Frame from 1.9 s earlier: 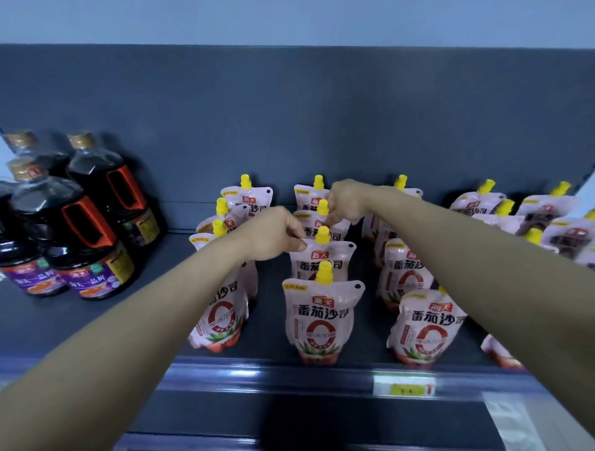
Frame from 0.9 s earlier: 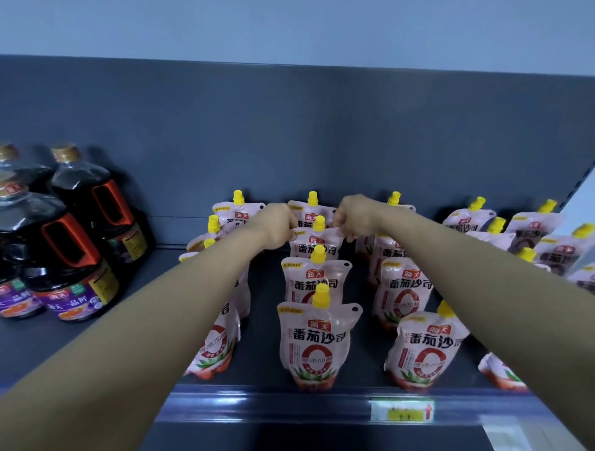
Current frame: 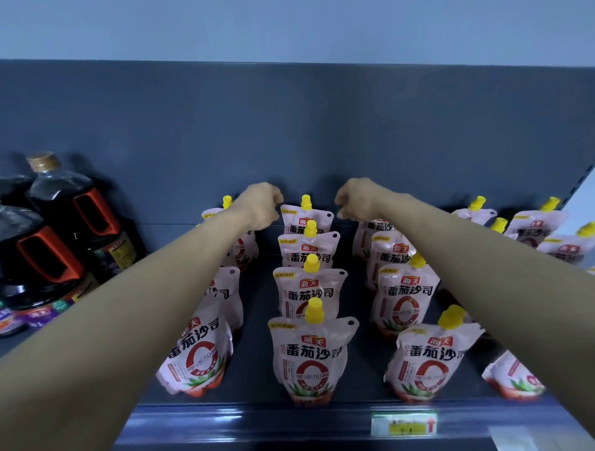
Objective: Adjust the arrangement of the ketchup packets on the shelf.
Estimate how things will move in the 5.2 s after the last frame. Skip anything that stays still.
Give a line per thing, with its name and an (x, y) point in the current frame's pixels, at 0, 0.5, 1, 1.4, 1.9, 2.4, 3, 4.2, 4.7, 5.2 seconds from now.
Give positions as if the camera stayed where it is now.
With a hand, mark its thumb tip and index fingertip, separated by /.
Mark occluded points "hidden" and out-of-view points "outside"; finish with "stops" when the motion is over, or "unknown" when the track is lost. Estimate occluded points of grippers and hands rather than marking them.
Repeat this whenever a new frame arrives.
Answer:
pink ketchup pouch with yellow cap: (197, 348) (197, 348) (197, 348) (197, 348) (197, 348) (197, 348) (197, 348) (193, 343) (186, 364) (186, 364)
pink ketchup pouch with yellow cap: (220, 295) (220, 295) (220, 295) (220, 295) (220, 295) (220, 295) (220, 295) (195, 298) stops
left hand: (271, 212)/(279, 200) (284, 219)/(286, 217) (282, 219)/(287, 222) (282, 208)/(280, 207) (282, 234)/(293, 234) (289, 280)/(293, 276) (308, 293)/(301, 291) (170, 338)/(162, 339) (159, 329)/(167, 331) (168, 276)/(167, 283)
right hand: (341, 213)/(345, 207) (335, 214)/(339, 217) (337, 209)/(340, 214) (338, 200)/(342, 200) (336, 229)/(334, 231) (337, 268)/(331, 267) (338, 287)/(338, 288) (228, 276)/(243, 277) (218, 276)/(218, 284) (227, 276)/(223, 272)

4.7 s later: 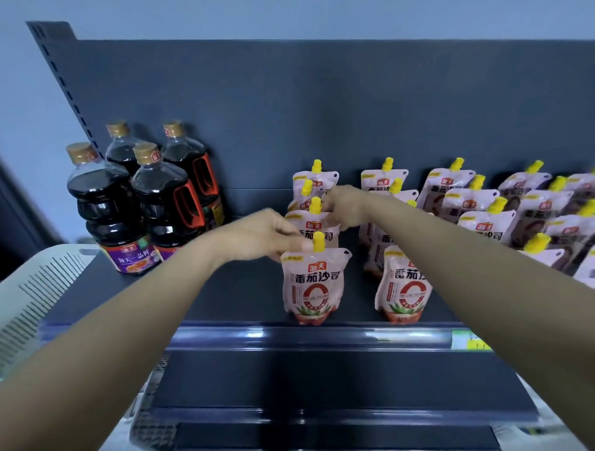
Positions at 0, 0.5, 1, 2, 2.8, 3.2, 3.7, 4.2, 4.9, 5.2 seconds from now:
left hand: (312, 249)/(312, 254) (287, 221)/(286, 227) (281, 224)/(282, 228) (287, 196)/(290, 197) (290, 196)/(290, 194) (292, 194)/(291, 196) (301, 206)/(295, 208) (290, 208)/(291, 207) (298, 254)/(297, 253) (372, 248)/(373, 241)
right hand: (327, 222)/(334, 225) (334, 221)/(326, 220) (339, 220)/(328, 224) (326, 194)/(326, 197) (324, 172)/(326, 176) (319, 171)/(321, 175) (336, 200)/(327, 201) (334, 210)/(335, 211) (353, 237)/(349, 232) (446, 232)/(441, 235)

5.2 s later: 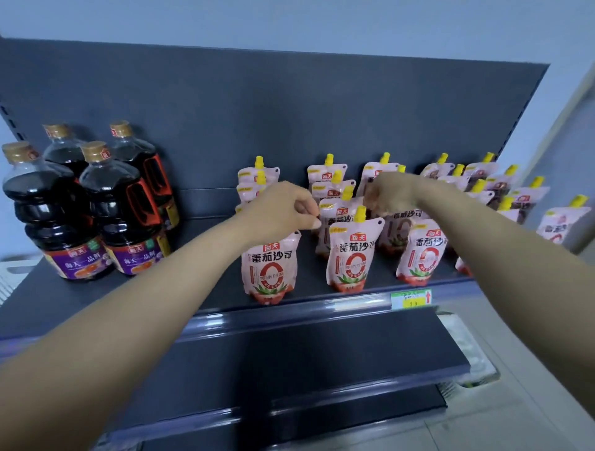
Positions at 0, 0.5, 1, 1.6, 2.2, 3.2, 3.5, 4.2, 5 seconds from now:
pink ketchup pouch with yellow cap: (337, 223) (337, 223) (351, 218) (338, 218) stops
pink ketchup pouch with yellow cap: (489, 234) (489, 234) (489, 234) (489, 234) (489, 234) (489, 234) (489, 234) (498, 243) (502, 242)
left hand: (318, 221)/(319, 216) (335, 223)/(334, 232) (333, 201)/(331, 201) (351, 182)/(342, 191) (346, 242)/(349, 230) (406, 223)/(414, 225) (424, 223)/(424, 208) (437, 223)/(434, 208) (493, 218)/(484, 216)
right hand: (377, 208)/(374, 212) (382, 222)/(372, 226) (379, 197)/(388, 206) (393, 177)/(397, 184) (437, 227)/(438, 229) (452, 220)/(442, 222) (518, 190)/(503, 187) (520, 213)/(507, 215) (505, 192)/(507, 203)

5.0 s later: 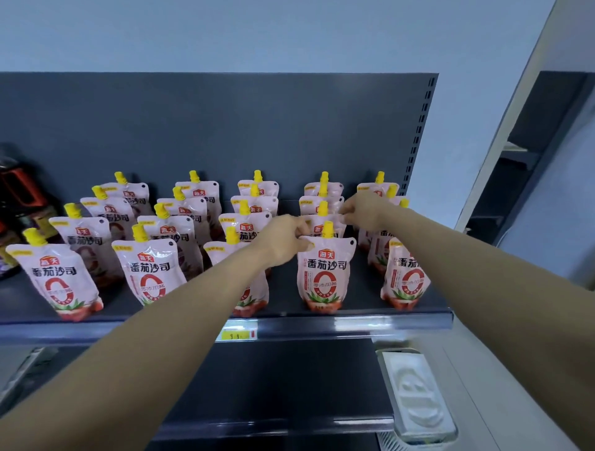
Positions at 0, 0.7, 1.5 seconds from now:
left hand: (311, 245)/(308, 242) (324, 231)/(323, 223) (329, 243)/(326, 234)
right hand: (345, 216)/(352, 228) (385, 182)/(399, 196) (428, 244)/(430, 246)

